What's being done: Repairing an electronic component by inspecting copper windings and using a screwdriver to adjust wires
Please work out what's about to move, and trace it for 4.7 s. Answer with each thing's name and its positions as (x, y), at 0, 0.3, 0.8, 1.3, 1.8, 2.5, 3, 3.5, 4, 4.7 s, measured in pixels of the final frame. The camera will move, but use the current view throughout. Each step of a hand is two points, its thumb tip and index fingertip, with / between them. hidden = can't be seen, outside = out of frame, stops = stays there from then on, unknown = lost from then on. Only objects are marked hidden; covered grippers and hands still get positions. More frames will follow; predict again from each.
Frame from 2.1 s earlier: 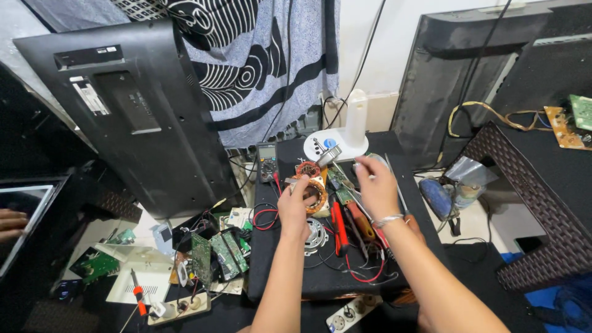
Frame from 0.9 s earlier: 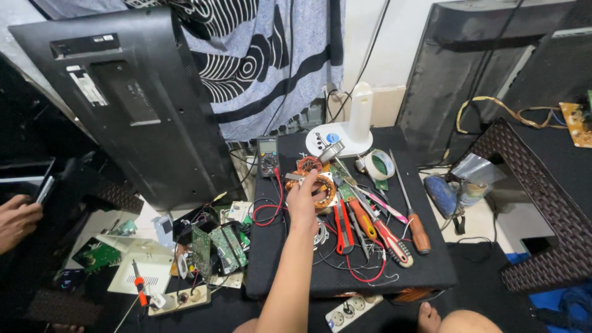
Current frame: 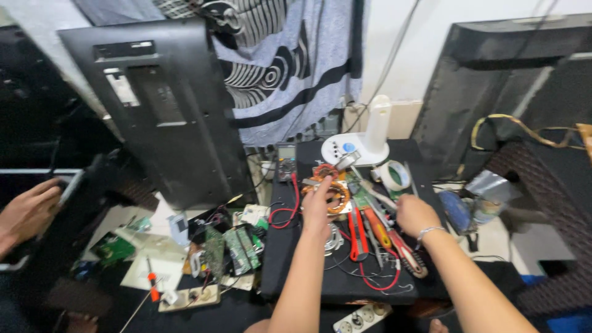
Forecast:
copper-wound motor stator: (333, 198) (336, 196) (338, 196) (335, 197) (332, 200) (328, 199) (344, 209) (332, 201) (341, 204) (351, 203)
pink and white toothbrush: (384, 200) (362, 194) (375, 183) (368, 191) (371, 193) (379, 206) (375, 196) (365, 199) (373, 190) (372, 200)
left hand: (331, 175)/(325, 187) (332, 178)/(332, 183) (334, 176)/(318, 186) (333, 177)/(329, 184) (329, 176)/(325, 184) (322, 178)/(320, 189) (338, 184)/(336, 198) (317, 179)/(322, 191) (325, 181)/(329, 196) (344, 179)/(354, 182)
right hand: (400, 208)/(398, 208) (374, 198)/(374, 204) (384, 194)/(385, 198) (377, 198)/(379, 203) (382, 200)/(381, 205) (388, 220)/(387, 211) (388, 211)/(387, 208) (375, 204)/(374, 205) (382, 200)/(381, 201) (379, 211)/(377, 210)

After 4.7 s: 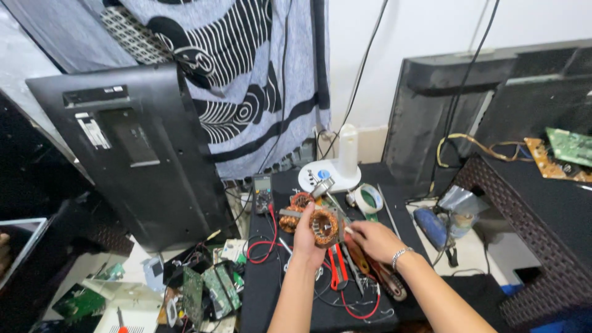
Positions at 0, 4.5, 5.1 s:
copper-wound motor stator: (325, 228) (335, 215) (302, 209)
pink and white toothbrush: (344, 222) (421, 179) (333, 198)
left hand: (315, 204)/(325, 206) (328, 213)/(328, 201) (297, 212)/(294, 196)
right hand: (352, 232)/(350, 232) (408, 223)/(405, 229) (348, 214)/(358, 230)

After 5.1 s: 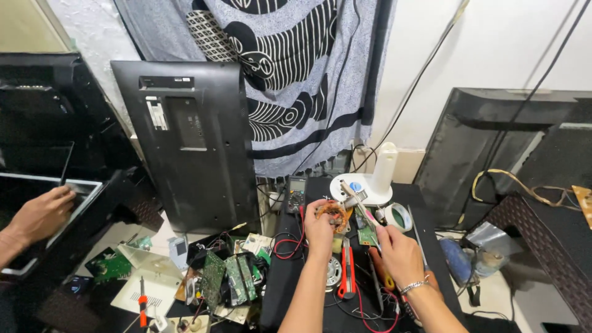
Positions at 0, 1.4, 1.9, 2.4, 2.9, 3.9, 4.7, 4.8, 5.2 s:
copper-wound motor stator: (332, 216) (330, 214) (344, 223) (338, 218) (331, 217) (342, 221) (340, 224) (340, 229) (332, 226)
pink and white toothbrush: (364, 212) (380, 218) (371, 211) (374, 214) (372, 218) (372, 209) (379, 215) (378, 219) (369, 242)
left hand: (327, 219)/(327, 203) (318, 207)/(331, 202) (333, 201)/(354, 209) (320, 198)/(340, 203) (310, 196)/(333, 199) (326, 200)/(344, 204) (322, 196)/(348, 211) (322, 197)/(345, 210) (308, 199)/(340, 218)
right hand: (377, 230)/(384, 248) (379, 236)/(380, 239) (346, 229)/(352, 225) (368, 231)/(363, 227) (375, 236)/(373, 234) (374, 235)/(370, 229) (385, 228)/(382, 224) (383, 229)/(381, 226) (381, 247)/(381, 243)

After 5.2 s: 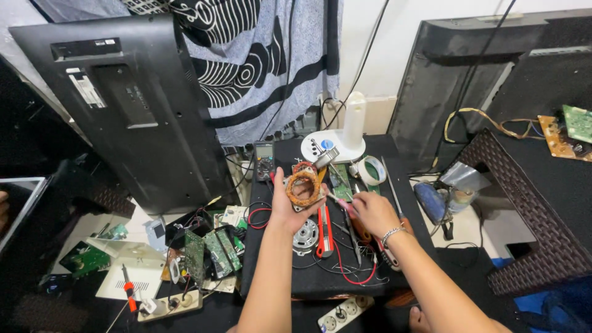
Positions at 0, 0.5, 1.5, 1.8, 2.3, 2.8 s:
pink and white toothbrush: (339, 201) (344, 230) stops
red utility knife: (324, 230) (324, 230) (350, 208) (355, 193) (346, 196) (338, 193)
left hand: (275, 165)/(312, 179) (284, 163)/(307, 173) (305, 169)/(306, 172) (307, 167)/(307, 167) (303, 169)/(307, 165) (300, 170)/(305, 167)
right hand: (357, 200)/(356, 196) (364, 209)/(364, 204) (356, 212)/(355, 203) (360, 197)/(359, 175) (349, 204)/(343, 182) (345, 204)/(337, 185)

